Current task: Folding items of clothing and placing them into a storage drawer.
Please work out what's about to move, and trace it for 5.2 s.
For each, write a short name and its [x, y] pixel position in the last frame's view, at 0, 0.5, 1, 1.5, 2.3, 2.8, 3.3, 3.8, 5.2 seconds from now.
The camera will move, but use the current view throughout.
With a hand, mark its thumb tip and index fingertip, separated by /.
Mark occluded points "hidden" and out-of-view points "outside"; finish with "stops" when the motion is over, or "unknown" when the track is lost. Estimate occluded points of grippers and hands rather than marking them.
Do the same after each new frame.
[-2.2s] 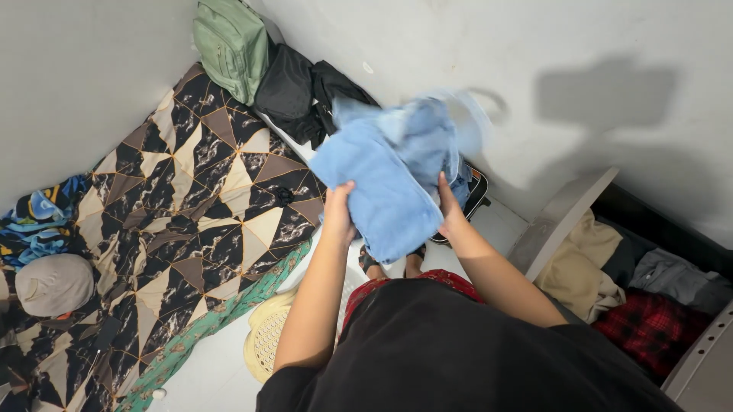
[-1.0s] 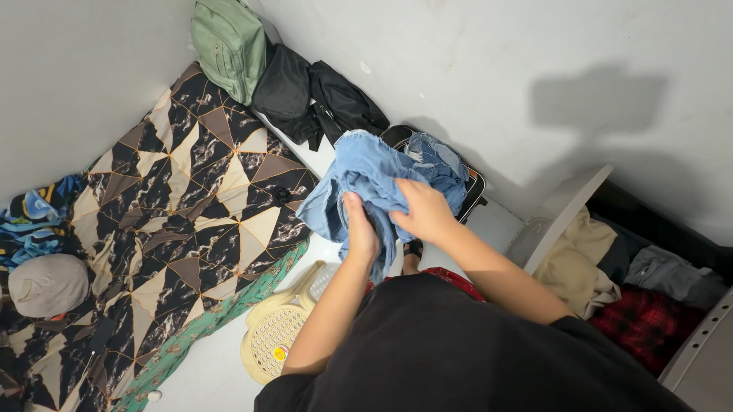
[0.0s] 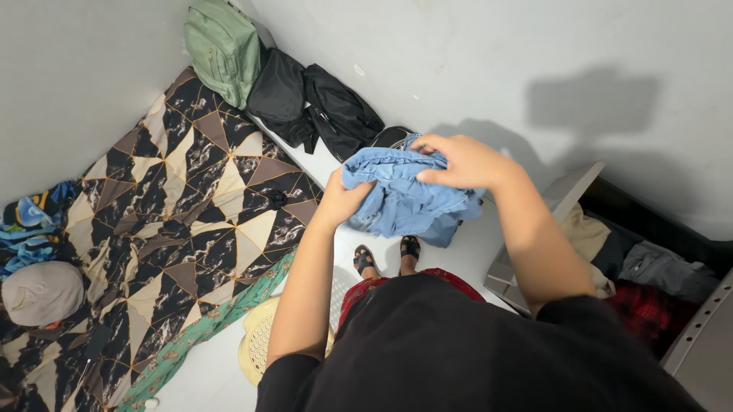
light blue denim garment: [407, 195] [374, 191] [382, 169] [384, 172] [386, 172] [393, 186] [371, 191] [398, 188] [408, 191]
left hand: [374, 182]/[378, 167] [351, 187]/[349, 172] [376, 165]/[355, 161] [388, 171]/[361, 143] [392, 178]/[366, 133] [325, 169]/[339, 155] [350, 188]/[358, 168] [362, 206]/[364, 146] [363, 206]/[358, 192]
right hand: [424, 180]/[414, 156] [410, 173]/[412, 158] [387, 171]/[404, 146] [396, 182]/[406, 157] [381, 207]/[404, 155] [436, 149]/[424, 136] [424, 197]/[403, 170] [420, 188]/[396, 178] [455, 145]/[425, 126]

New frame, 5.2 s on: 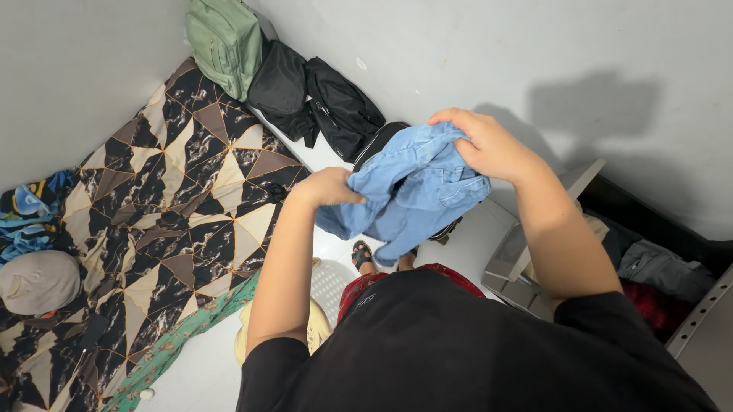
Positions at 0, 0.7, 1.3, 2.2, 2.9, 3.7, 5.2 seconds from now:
light blue denim garment: [412, 189] [417, 196] [418, 179] [392, 192] [377, 170] [406, 197] [393, 177]
left hand: [366, 203]/[361, 188] [392, 185]/[394, 177] [370, 178]/[378, 151] [384, 153]/[379, 167] [361, 149]/[367, 140] [399, 219]/[388, 163] [330, 184]/[333, 172]
right hand: [461, 142]/[431, 122] [440, 176]/[414, 162] [440, 181]/[435, 159] [413, 185]/[410, 144] [420, 207]/[414, 197] [415, 179]/[405, 162] [421, 157]/[416, 140]

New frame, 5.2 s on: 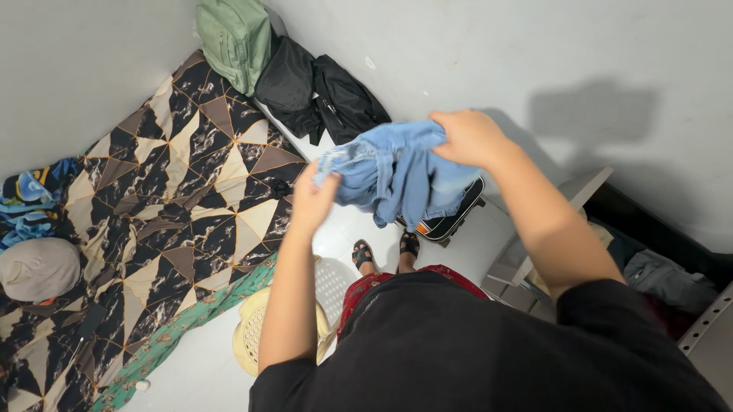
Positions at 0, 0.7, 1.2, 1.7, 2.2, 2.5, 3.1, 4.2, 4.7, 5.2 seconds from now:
light blue denim garment: [401, 172] [390, 166] [391, 160] [415, 179] [400, 194] [391, 166] [391, 161] [388, 176] [397, 176] [388, 176]
left hand: [337, 175]/[341, 164] [432, 190]/[421, 181] [438, 192]/[408, 155] [413, 182]/[399, 169] [396, 168]/[381, 170] [371, 191]/[359, 197] [396, 202]/[386, 196] [362, 152]/[374, 151] [349, 157]/[374, 155] [365, 176]/[363, 153]
right hand: [430, 152]/[426, 135] [403, 140]/[411, 121] [405, 146]/[402, 125] [410, 159]/[391, 137] [408, 190]/[380, 144] [419, 158]/[387, 129] [422, 146]/[393, 117] [434, 196]/[396, 183] [417, 216]/[409, 193] [434, 217]/[439, 151]

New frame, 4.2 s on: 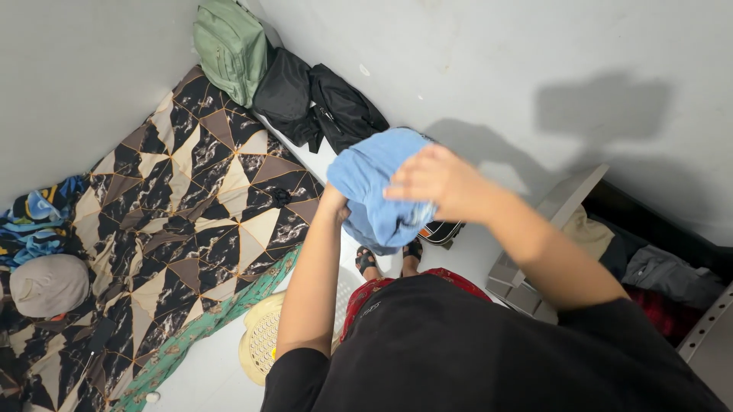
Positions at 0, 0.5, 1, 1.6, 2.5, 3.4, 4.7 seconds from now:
light blue denim garment: [380, 185] [389, 185] [380, 185] [384, 179] [388, 179] [408, 145] [390, 212]
left hand: [354, 163]/[365, 161] [341, 168]/[365, 164] [358, 187]/[355, 164] [364, 176]/[344, 150] [323, 204]/[361, 185] [319, 219]/[333, 217] [338, 212]/[357, 195]
right hand: [425, 204]/[387, 194] [410, 224]/[401, 202] [426, 225]/[428, 159] [405, 186]/[396, 159] [416, 151]/[420, 121] [442, 145]/[442, 122] [423, 216]/[414, 192]

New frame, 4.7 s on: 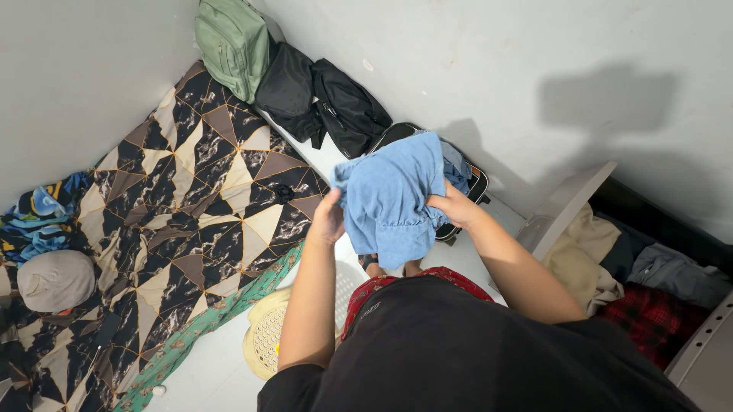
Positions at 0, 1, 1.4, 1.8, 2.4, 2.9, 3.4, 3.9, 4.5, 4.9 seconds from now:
light blue denim garment: [392, 197] [386, 196] [393, 205] [395, 219] [418, 178] [414, 182] [414, 178] [412, 172] [407, 171] [444, 185]
left hand: [338, 196]/[358, 180] [342, 197]/[343, 177] [356, 194]/[352, 173] [361, 195]/[369, 184] [431, 256]/[420, 204] [414, 231]/[413, 218] [419, 223]/[408, 179] [417, 196]/[399, 165] [369, 169]/[378, 158] [417, 167]/[420, 152]
right hand: [425, 201]/[416, 177] [474, 164]/[430, 157] [431, 165]/[412, 163] [444, 166]/[435, 154] [443, 168]/[400, 165] [451, 162]/[410, 154] [444, 168]/[430, 163] [420, 164]/[411, 165] [471, 178]/[481, 161] [467, 224]/[505, 213]

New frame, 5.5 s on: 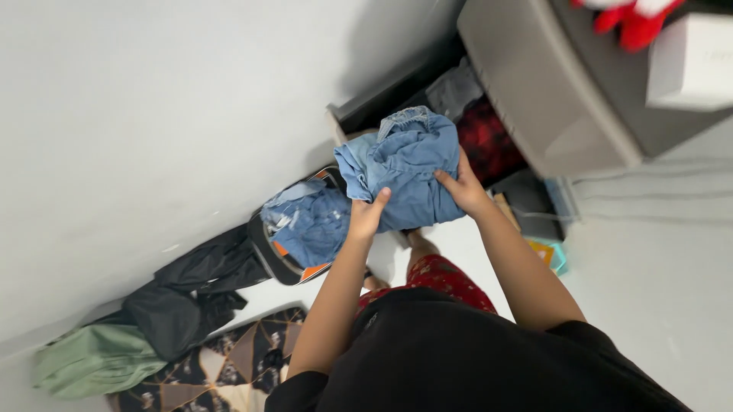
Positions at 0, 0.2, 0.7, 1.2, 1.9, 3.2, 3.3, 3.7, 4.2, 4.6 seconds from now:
light blue denim garment: [403, 169] [412, 147] [408, 132] [411, 133] [408, 132] [405, 135] [405, 133] [404, 132] [409, 127] [406, 138]
left hand: [389, 191]/[372, 170] [405, 157]/[378, 146] [384, 143]/[366, 144] [435, 196]/[424, 191] [444, 170]/[424, 173] [438, 175]/[418, 175] [437, 168]/[417, 166] [447, 174]/[434, 169] [409, 136]/[376, 120] [407, 142]/[384, 127]
right hand: [435, 171]/[446, 140] [439, 142]/[444, 113] [436, 117]/[437, 96] [437, 112]/[437, 94] [432, 127]/[436, 103] [433, 125]/[433, 105] [431, 124]/[431, 106] [426, 129]/[425, 109] [427, 125]/[424, 100] [412, 138]/[402, 116]

